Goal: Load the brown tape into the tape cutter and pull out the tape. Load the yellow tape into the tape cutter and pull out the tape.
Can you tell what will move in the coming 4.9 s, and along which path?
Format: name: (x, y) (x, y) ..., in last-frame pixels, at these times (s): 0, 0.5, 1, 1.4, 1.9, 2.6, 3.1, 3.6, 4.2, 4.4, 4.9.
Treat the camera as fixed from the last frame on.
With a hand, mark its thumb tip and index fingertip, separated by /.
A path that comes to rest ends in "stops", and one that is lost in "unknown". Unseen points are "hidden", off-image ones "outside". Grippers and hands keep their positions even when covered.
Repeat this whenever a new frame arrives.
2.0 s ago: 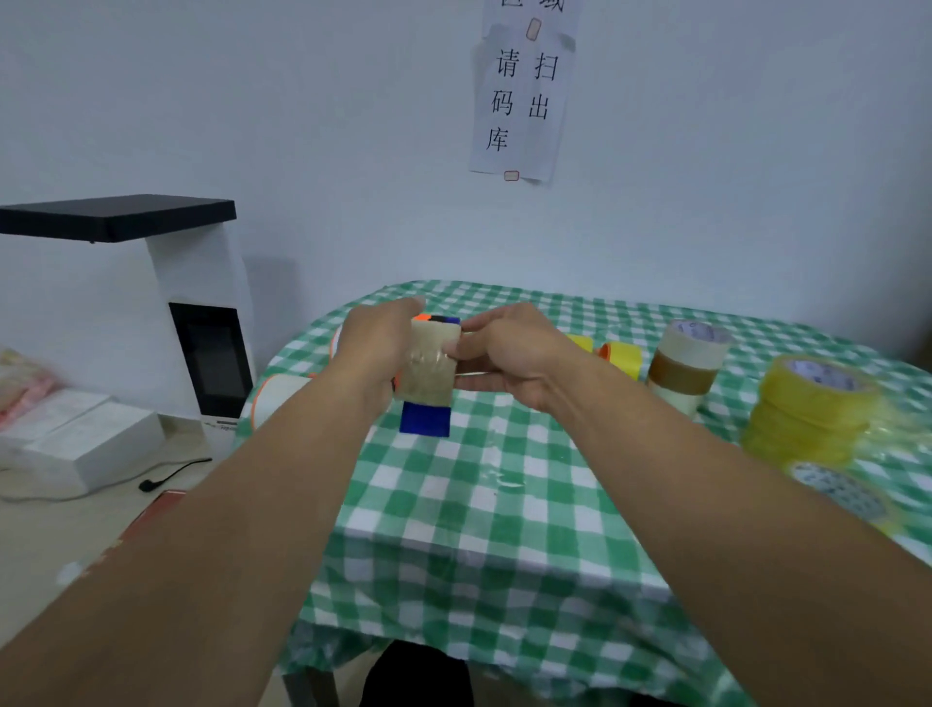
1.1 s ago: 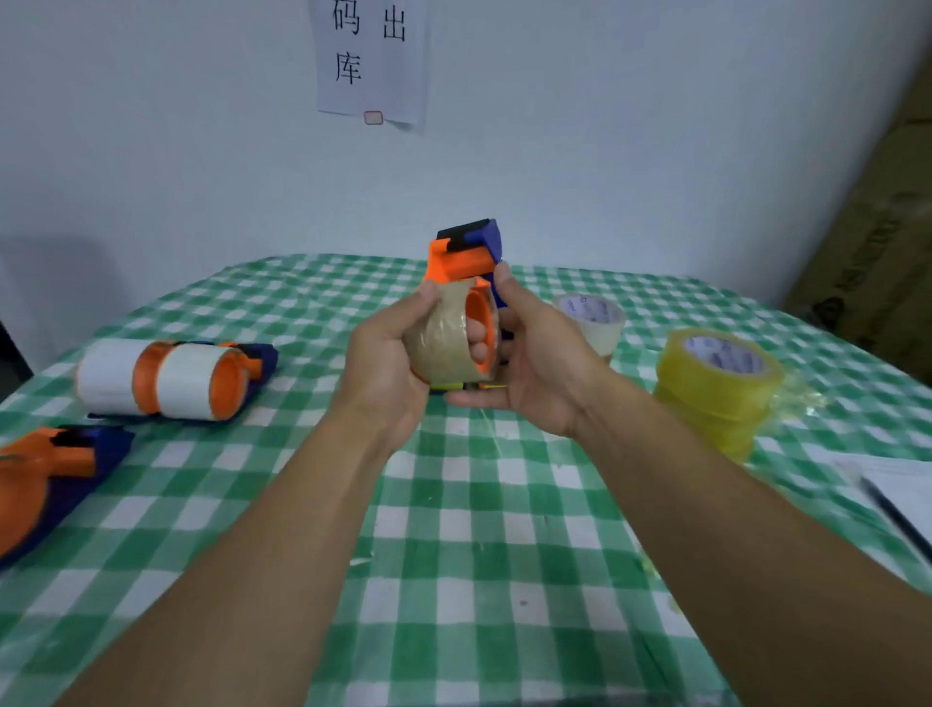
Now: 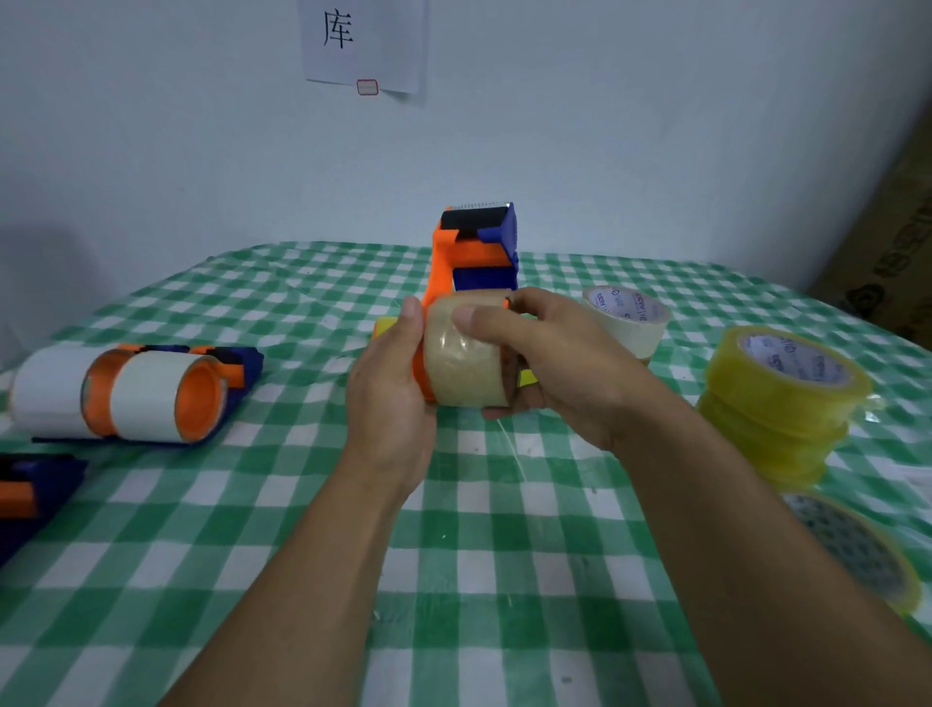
orange and blue tape cutter: (469, 284) (441, 292) (459, 299) (481, 300) (481, 311) (523, 323) (535, 351) (573, 417) (550, 413) (537, 389) (487, 294)
brown tape roll: (472, 350) (498, 339) (608, 265) (629, 251) (628, 279) (631, 280) stops
yellow tape roll: (853, 551) (853, 551) (853, 551) (853, 551) (853, 551) (853, 551) (853, 551) (841, 584) (831, 555) (777, 478) (598, 340)
left hand: (414, 302)/(463, 310) (404, 293)/(440, 318) (439, 307)/(478, 323) (475, 316)/(500, 316) (476, 323)/(501, 323) (533, 342)/(553, 338) (551, 370)/(579, 364) (592, 424)/(612, 432) (567, 417)/(577, 420) (551, 391)/(564, 396) (498, 310)/(516, 312)
right hand: (455, 322)/(467, 319) (481, 313)/(489, 319) (591, 213)/(601, 244) (601, 237)/(649, 233) (588, 266)/(639, 260) (620, 248)/(684, 232) (657, 320)/(694, 290) (752, 498)/(789, 486) (770, 476)/(779, 470) (724, 396)/(738, 380) (599, 280)/(616, 270)

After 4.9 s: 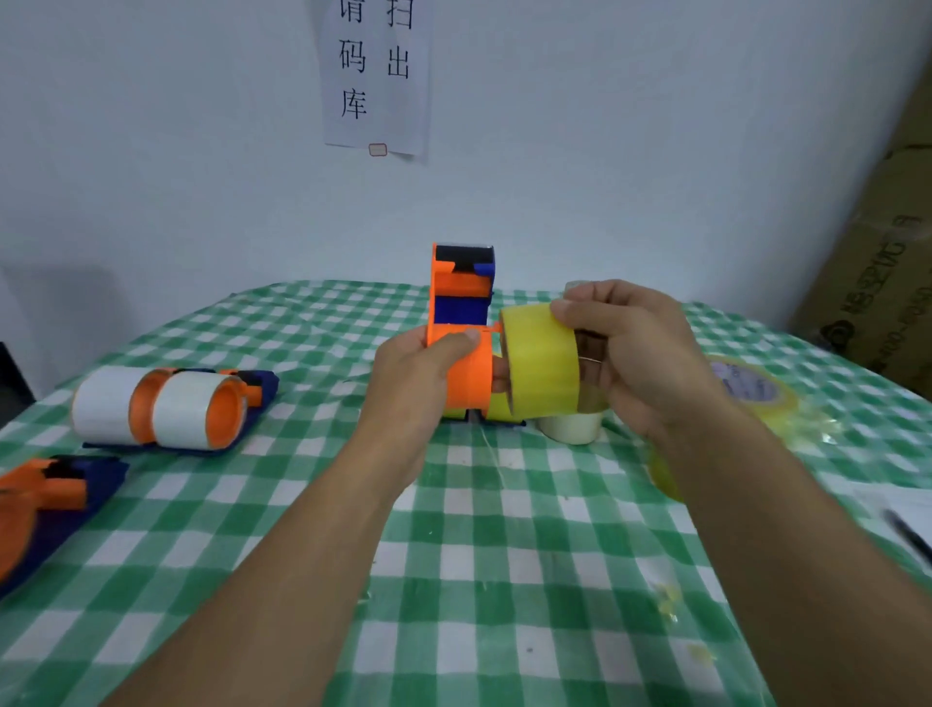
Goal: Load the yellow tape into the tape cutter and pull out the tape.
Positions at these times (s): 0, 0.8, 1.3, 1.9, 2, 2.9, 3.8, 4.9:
orange and blue tape cutter: (463, 324) (467, 333) (477, 340) (480, 343) (484, 345) (490, 350) (489, 362) (494, 364)
yellow tape roll: (550, 360) (469, 388) (476, 400) (474, 403) (484, 406) (490, 414) (498, 422) (494, 428)
left hand: (472, 336)/(486, 338) (462, 350)/(490, 352) (489, 389)/(500, 372) (483, 389)/(500, 369) (485, 405)/(503, 370) (497, 435)/(513, 385) (517, 440)/(521, 398) (505, 393)/(519, 404)
right hand: (551, 313)/(563, 305) (489, 377)/(481, 356) (501, 352)/(481, 409) (496, 384)/(491, 354) (500, 378)/(492, 354) (488, 411)/(486, 382) (507, 332)/(505, 345) (503, 281)/(515, 301)

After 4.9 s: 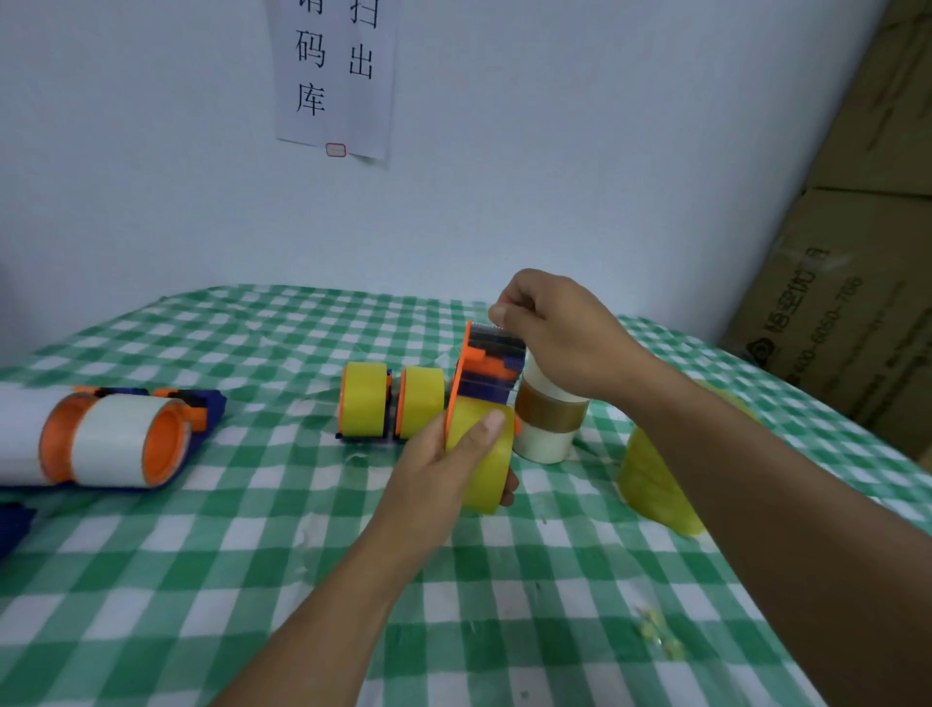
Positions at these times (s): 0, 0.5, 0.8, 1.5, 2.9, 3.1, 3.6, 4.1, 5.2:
orange and blue tape cutter: (485, 391) (480, 395) (486, 399) (469, 411) (457, 414) stops
yellow tape roll: (479, 455) (473, 455) (476, 459) (463, 468) (451, 470) (454, 472) (456, 479) stops
left hand: (499, 422)/(509, 432) (485, 422)/(499, 429) (491, 435)/(504, 432) (454, 393)/(496, 415) (447, 401)/(488, 437) (473, 401)/(492, 441) (495, 420)/(493, 451) (477, 410)/(485, 452) (470, 407)/(486, 440)
right hand: (493, 303)/(504, 323) (495, 297)/(516, 322) (504, 297)/(518, 322) (467, 302)/(485, 319) (459, 306)/(478, 320) (451, 300)/(472, 321) (435, 309)/(474, 324) (429, 311)/(473, 323) (473, 318)/(480, 332)

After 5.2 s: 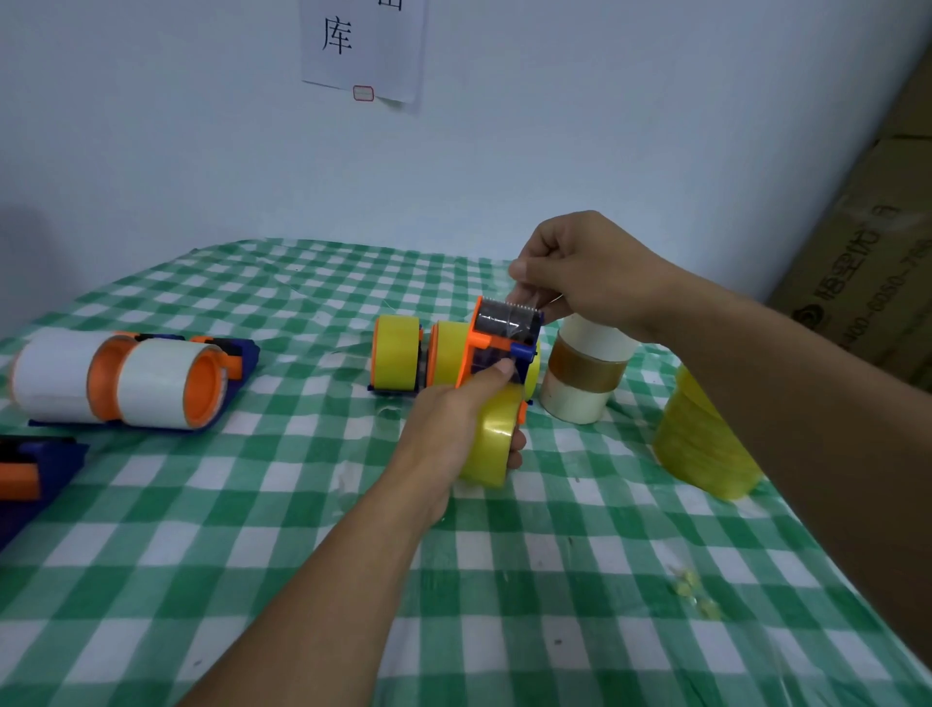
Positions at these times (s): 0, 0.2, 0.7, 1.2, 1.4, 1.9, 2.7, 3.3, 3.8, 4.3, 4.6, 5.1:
orange and blue tape cutter: (498, 373) (493, 375) (478, 371) (465, 369) (463, 370) (465, 373) (478, 371) (490, 377) (486, 375) (481, 376) (481, 379) (467, 373)
yellow tape roll: (489, 434) (487, 435) (474, 431) (466, 425) (463, 426) (461, 431) (474, 428) (480, 433) (477, 432) (475, 435) (476, 436) (469, 429)
left hand: (509, 360)/(525, 394) (493, 341)/(523, 393) (475, 330)/(507, 400) (467, 326)/(500, 392) (465, 324)/(496, 389) (458, 328)/(485, 387) (513, 389)/(497, 404) (506, 369)/(512, 405) (498, 371)/(504, 403) (492, 371)/(505, 400) (492, 369)/(504, 404) (483, 359)/(499, 400)
right hand: (514, 267)/(521, 283) (506, 270)/(515, 284) (492, 246)/(514, 271) (486, 307)/(510, 325) (489, 306)/(514, 325) (493, 313)/(511, 323) (492, 297)/(512, 304) (516, 264)/(533, 279) (518, 238)/(534, 259) (542, 252)/(524, 262) (501, 297)/(518, 307) (481, 328)/(501, 337)

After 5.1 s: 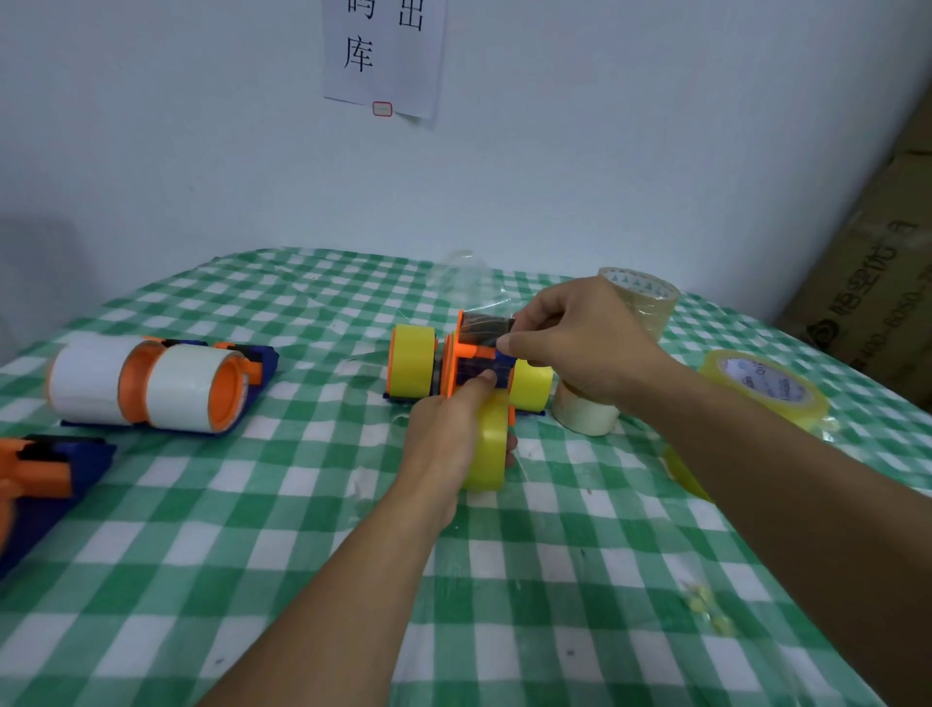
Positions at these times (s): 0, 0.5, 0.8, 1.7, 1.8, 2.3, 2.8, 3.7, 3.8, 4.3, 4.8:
left hand: (499, 370)/(513, 410) (495, 330)/(507, 356) (490, 336)/(511, 358) (478, 323)/(505, 342) (484, 325)/(504, 345) (485, 328)/(502, 351) (482, 326)/(497, 351) (481, 336)/(504, 356) (482, 337)/(505, 357) (490, 335)/(507, 356) (489, 330)/(505, 352)
right hand: (498, 340)/(517, 349) (517, 335)/(528, 340) (509, 344)/(519, 349) (502, 357)/(510, 319) (492, 365)/(494, 316) (487, 292)/(502, 314) (497, 338)/(529, 325) (506, 327)/(512, 328) (507, 326)/(513, 322) (515, 330)/(529, 307) (516, 324)/(497, 313)

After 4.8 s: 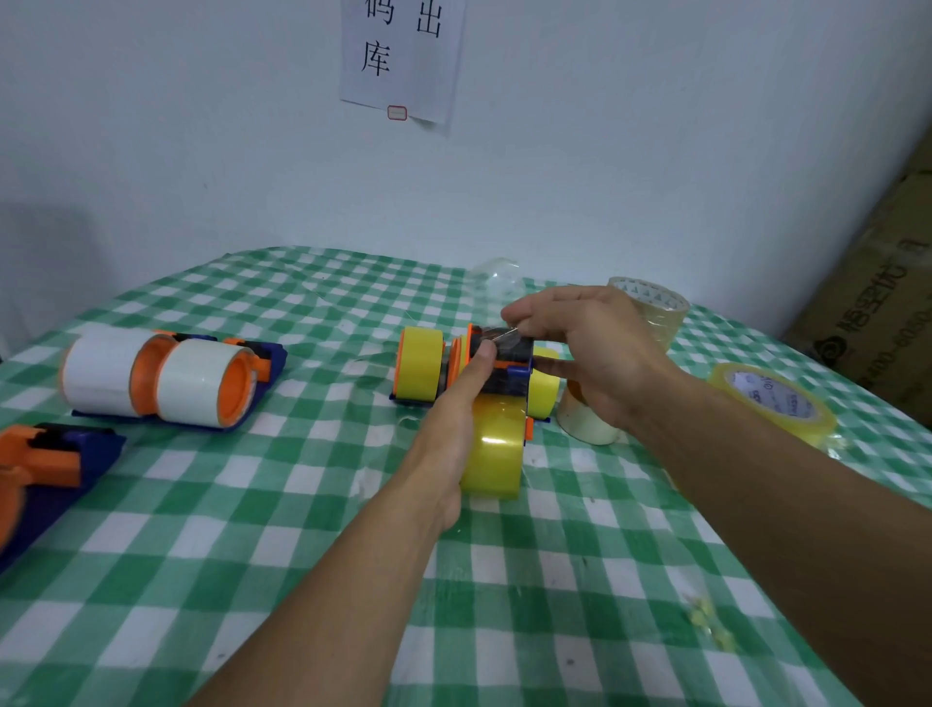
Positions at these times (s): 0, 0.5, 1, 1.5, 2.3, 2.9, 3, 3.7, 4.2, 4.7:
orange and blue tape cutter: (498, 394) (500, 390) (517, 386) (517, 385) (534, 383) (530, 376) (536, 374) (535, 387) (536, 392) (530, 377)
yellow tape roll: (494, 446) (496, 443) (513, 442) (512, 439) (526, 439) (519, 432) (527, 427) (526, 447) (526, 453) (525, 437)
left hand: (500, 335)/(514, 357) (518, 338)/(523, 361) (566, 403)/(552, 413) (565, 414)/(553, 423) (554, 406)/(552, 414) (488, 401)/(525, 405) (490, 412)/(521, 405) (510, 415)/(531, 384) (507, 405)/(526, 382) (521, 377)/(525, 363)
right hand: (526, 330)/(508, 319) (499, 314)/(509, 310) (520, 292)/(537, 286) (524, 289)/(539, 284) (557, 246)/(567, 242) (551, 243)/(562, 241) (551, 243)/(564, 241) (554, 244)/(565, 243) (556, 272)/(565, 261) (552, 297)/(550, 291)

